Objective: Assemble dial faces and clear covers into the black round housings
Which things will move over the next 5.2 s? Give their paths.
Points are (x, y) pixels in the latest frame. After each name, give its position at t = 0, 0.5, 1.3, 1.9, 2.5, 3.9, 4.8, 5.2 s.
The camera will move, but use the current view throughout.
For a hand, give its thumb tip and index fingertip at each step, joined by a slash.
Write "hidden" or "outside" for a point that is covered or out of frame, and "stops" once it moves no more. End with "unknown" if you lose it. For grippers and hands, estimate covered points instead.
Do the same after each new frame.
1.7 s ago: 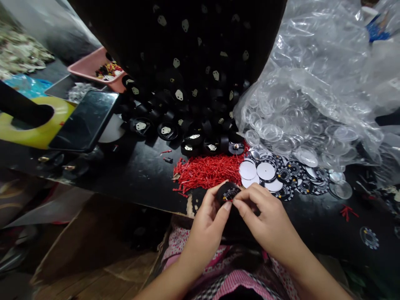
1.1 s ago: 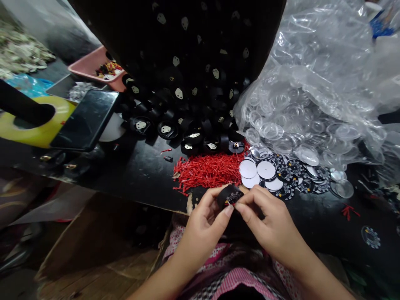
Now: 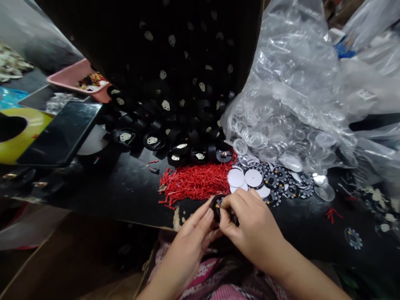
black round housing: (220, 209) (219, 201) (224, 212) (123, 254) hidden hidden hidden hidden
black round housing: (153, 142) (153, 142) (153, 142) (153, 142) (143, 145) (218, 204) (182, 220) (194, 201)
printed dial face: hidden hidden hidden hidden (253, 175) (221, 206) (203, 203) (196, 202)
clear round cover: hidden (247, 150) (226, 218) hidden hidden hidden hidden hidden
left hand: (212, 203)/(219, 194) (212, 200)/(216, 190) (232, 222)/(233, 195) (143, 250)/(138, 226) (149, 152)/(138, 141) (217, 207)/(221, 190) (185, 224)/(188, 198) (196, 202)/(202, 194)
right hand: (227, 204)/(226, 214) (245, 149)/(242, 146) (229, 187)/(233, 207) (220, 192)/(219, 203) (236, 188)/(235, 180) (228, 198)/(224, 195) (226, 196)/(224, 196) (220, 195)/(218, 196)

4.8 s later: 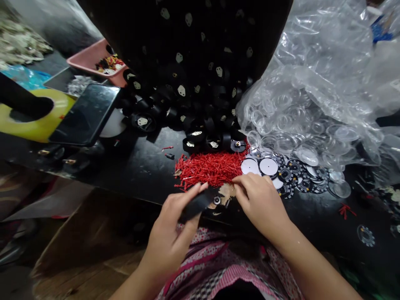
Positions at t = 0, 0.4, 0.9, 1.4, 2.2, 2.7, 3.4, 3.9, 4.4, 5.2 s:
black round housing: (198, 204) (207, 188) (215, 193) (227, 188) (228, 197) (232, 188) (233, 186) (228, 185) (238, 201) hidden
printed dial face: (217, 190) (210, 189) (215, 196) (227, 190) hidden hidden (234, 188) (230, 185) hidden hidden
clear round cover: hidden hidden hidden hidden hidden hidden (278, 152) (229, 185) (239, 206) hidden
small red needle: hidden (230, 184) (233, 192) (229, 194) hidden hidden (233, 188) hidden hidden hidden
left hand: (199, 209)/(202, 185) (210, 189)/(215, 183) (214, 194)/(216, 184) (225, 190)/(223, 176) (228, 204)/(230, 188) (231, 196)/(234, 180) (225, 186)/(230, 178) (221, 178)/(232, 178) (247, 204)/(247, 185) (197, 135)/(185, 119)
right hand: (237, 186)/(235, 187) (232, 184)/(230, 185) (237, 190)/(241, 199) (235, 195)/(233, 200) (238, 201)/(239, 211) (238, 193)/(235, 199) (271, 153)/(272, 144) (236, 198)/(229, 189) (246, 178)/(244, 198) (231, 197)/(226, 203)

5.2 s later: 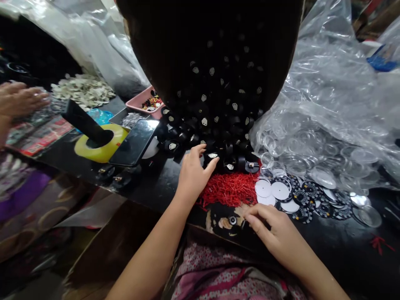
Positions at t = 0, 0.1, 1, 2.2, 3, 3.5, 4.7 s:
black round housing: (211, 157) (212, 160) (239, 211) (250, 207) (246, 225) (228, 214) hidden
printed dial face: hidden hidden (268, 184) (256, 211) (238, 214) (229, 215) hidden
left hand: (217, 157)/(207, 144) (216, 169)/(206, 148) (230, 205)/(236, 195) (246, 208)/(250, 196) (245, 233)/(249, 215) (229, 210)/(232, 204) unknown
right hand: (248, 216)/(244, 221) (249, 208)/(243, 211) (274, 190)/(268, 184) (264, 202)/(261, 200) (262, 224)/(254, 219) (250, 204)/(252, 209) (253, 209)/(255, 217)

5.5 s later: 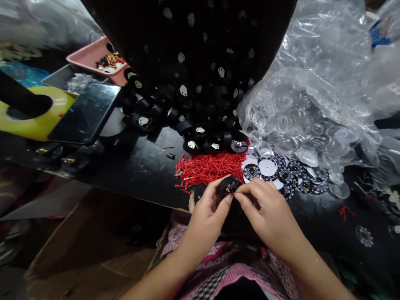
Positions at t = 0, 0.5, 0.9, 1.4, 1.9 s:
left hand: (233, 194)/(233, 182) (233, 198)/(231, 189) (233, 201)/(231, 191) (233, 198)/(232, 185) (228, 188)/(232, 183)
right hand: (239, 194)/(237, 201) (239, 197)/(240, 209) (240, 199)/(241, 210) (238, 198)/(239, 204) (241, 190)/(238, 197)

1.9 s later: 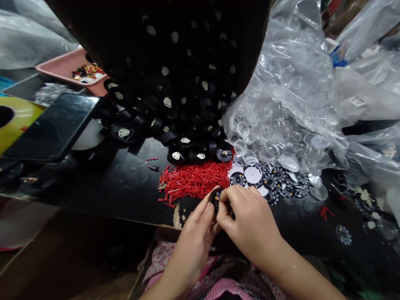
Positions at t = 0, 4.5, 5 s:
black round housing: (176, 157) (187, 206) (191, 207)
left hand: (212, 200)/(217, 194) (166, 208)/(187, 188) (175, 207)/(198, 190)

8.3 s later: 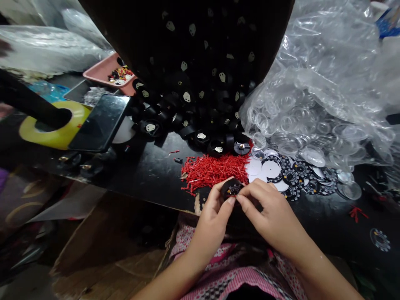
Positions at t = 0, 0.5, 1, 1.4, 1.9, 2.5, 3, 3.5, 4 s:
black round housing: (232, 190) (231, 194) (232, 191) (236, 192) (234, 188) (245, 204) (153, 229) hidden hidden
black round housing: (201, 137) (201, 137) (201, 137) (201, 137) (201, 137) (201, 137) (201, 137) (201, 137) (204, 181)
clear round cover: hidden hidden hidden hidden (297, 158) (247, 208) hidden hidden hidden
left hand: (234, 194)/(232, 181) (233, 200)/(233, 190) (233, 198)/(234, 180) (233, 192)/(233, 179) (226, 188)/(230, 178) (249, 206)/(249, 185) (168, 223)/(165, 205) (203, 137)/(196, 127) (200, 181)/(201, 171)
right hand: (240, 196)/(240, 204) (240, 200)/(242, 212) (240, 196)/(238, 200) (267, 169)/(264, 169) (292, 156)/(294, 154) (254, 184)/(250, 195) (262, 230)/(253, 231) (259, 197)/(263, 183) (258, 174)/(257, 163)

